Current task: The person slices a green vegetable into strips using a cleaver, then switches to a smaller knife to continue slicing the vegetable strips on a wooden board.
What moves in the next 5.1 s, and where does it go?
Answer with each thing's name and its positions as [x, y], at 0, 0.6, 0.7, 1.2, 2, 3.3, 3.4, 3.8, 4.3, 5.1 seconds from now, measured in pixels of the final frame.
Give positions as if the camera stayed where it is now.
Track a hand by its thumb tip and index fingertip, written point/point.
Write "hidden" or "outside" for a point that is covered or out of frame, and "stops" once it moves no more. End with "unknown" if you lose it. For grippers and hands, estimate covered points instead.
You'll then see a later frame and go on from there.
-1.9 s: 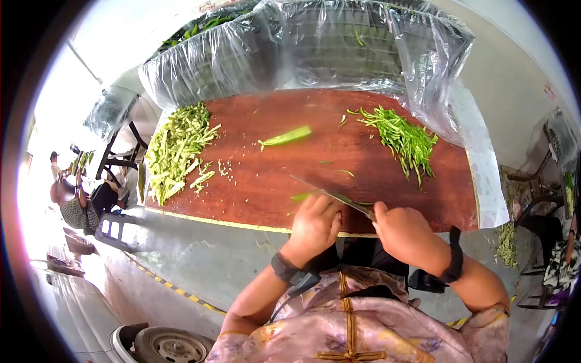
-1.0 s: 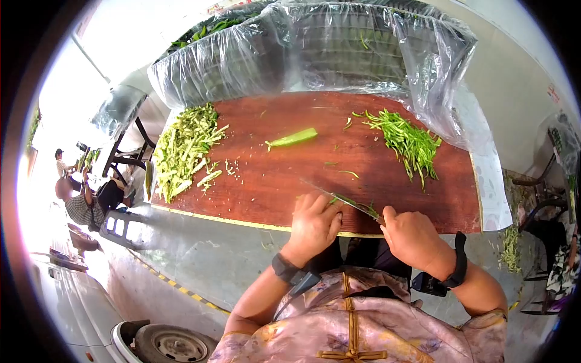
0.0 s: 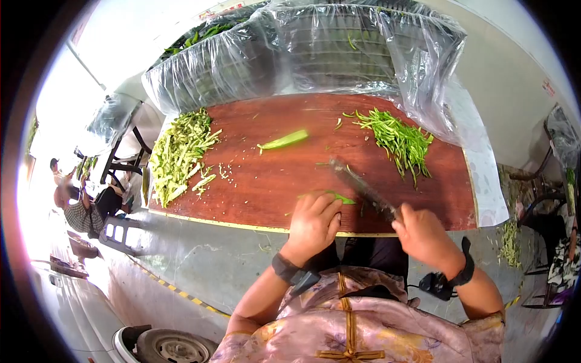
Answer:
steel cleaver: [368, 191] [366, 201] [387, 214] [364, 191] [333, 197] [334, 176] [334, 192] [337, 202] [333, 180] [326, 168]
green pepper piece: [337, 197] [333, 196] [334, 196] [336, 197] [328, 195] stops
right hand: [394, 222]/[404, 217] [393, 237]/[403, 230] [413, 244]/[423, 240] [399, 219]/[409, 215] [373, 221]/[374, 215] [363, 202]/[372, 195] [367, 217]/[377, 210] [369, 226]/[379, 219] [363, 205]/[371, 198] [354, 188]/[361, 180]

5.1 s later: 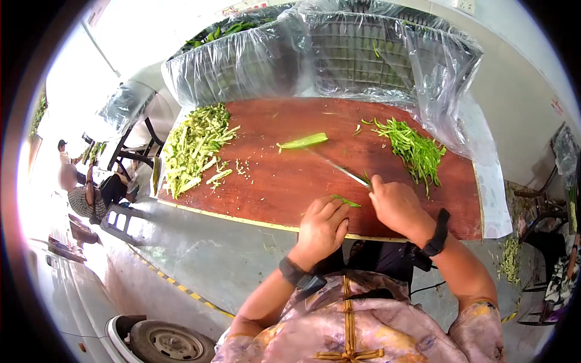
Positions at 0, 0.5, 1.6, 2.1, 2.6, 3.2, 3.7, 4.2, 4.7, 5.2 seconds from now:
steel cleaver: [345, 172] [366, 206] [361, 203] [348, 171] [361, 204] [361, 178] [355, 201] [357, 186] [342, 198] [353, 185]
right hand: [371, 193]/[378, 186] [395, 229]/[405, 225] [389, 227]/[398, 221] [372, 194]/[380, 187] [390, 228]/[398, 222] [385, 205]/[394, 197] [383, 224]/[391, 220] [383, 210]/[391, 204] [377, 219]/[380, 214] [381, 210]/[389, 202]

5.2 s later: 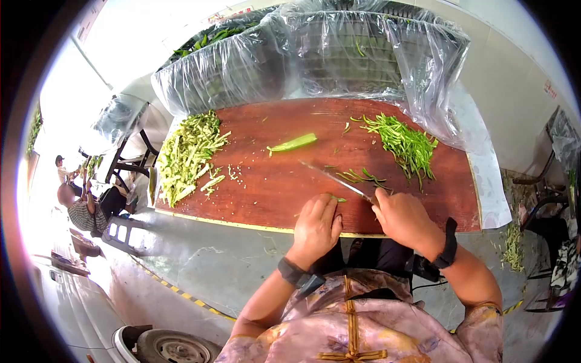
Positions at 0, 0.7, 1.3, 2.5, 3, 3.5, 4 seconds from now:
steel cleaver: [343, 183] [317, 176] [336, 198] [358, 209] [384, 129] [385, 182] [385, 177]
green pepper piece: [339, 199] [327, 196] [325, 195] hidden hidden hidden hidden
long green pepper half: [295, 142] [295, 142] [295, 142] [295, 142] [295, 142] [302, 142] [332, 189]
small bunch of green pepper strips: [365, 178] [365, 178] [365, 178] [379, 184] [406, 120] hidden hidden
left hand: [338, 214]/[335, 197] [338, 214]/[337, 199] [337, 215]/[335, 201] [272, 208]/[270, 194] [275, 163]/[275, 146] [294, 151]/[298, 130] [297, 160]/[300, 146]
right hand: [373, 206]/[381, 198] [342, 193]/[348, 184] [370, 220]/[380, 213] [399, 224]/[401, 221] [406, 161]/[414, 156] [410, 208]/[418, 202] [411, 206]/[417, 198]

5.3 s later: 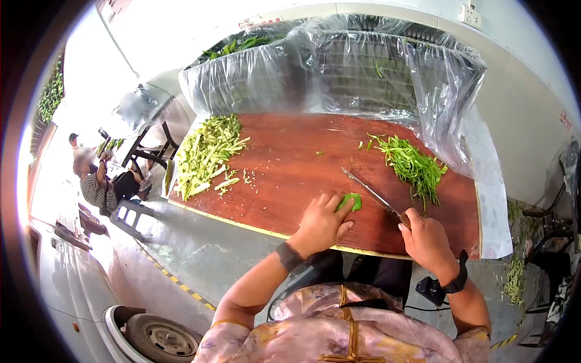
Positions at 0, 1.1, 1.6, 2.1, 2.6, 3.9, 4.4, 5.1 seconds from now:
steel cleaver: [374, 194] [348, 185] [357, 209] [350, 187] [358, 212] [338, 182] [355, 211] [359, 201]
left hand: [350, 220]/[355, 199] [355, 229]/[358, 210] [355, 230]/[357, 215] [355, 228]/[359, 210] [354, 227]/[358, 215] [351, 228]/[354, 214] [348, 225]/[353, 215] [347, 225]/[354, 212]
right hand: [401, 224]/[408, 220] [374, 208]/[382, 206] [384, 233]/[394, 230] [378, 212]/[388, 212] [386, 237]/[396, 235] [362, 207]/[372, 204] [382, 237]/[393, 235] [384, 226]/[395, 223]

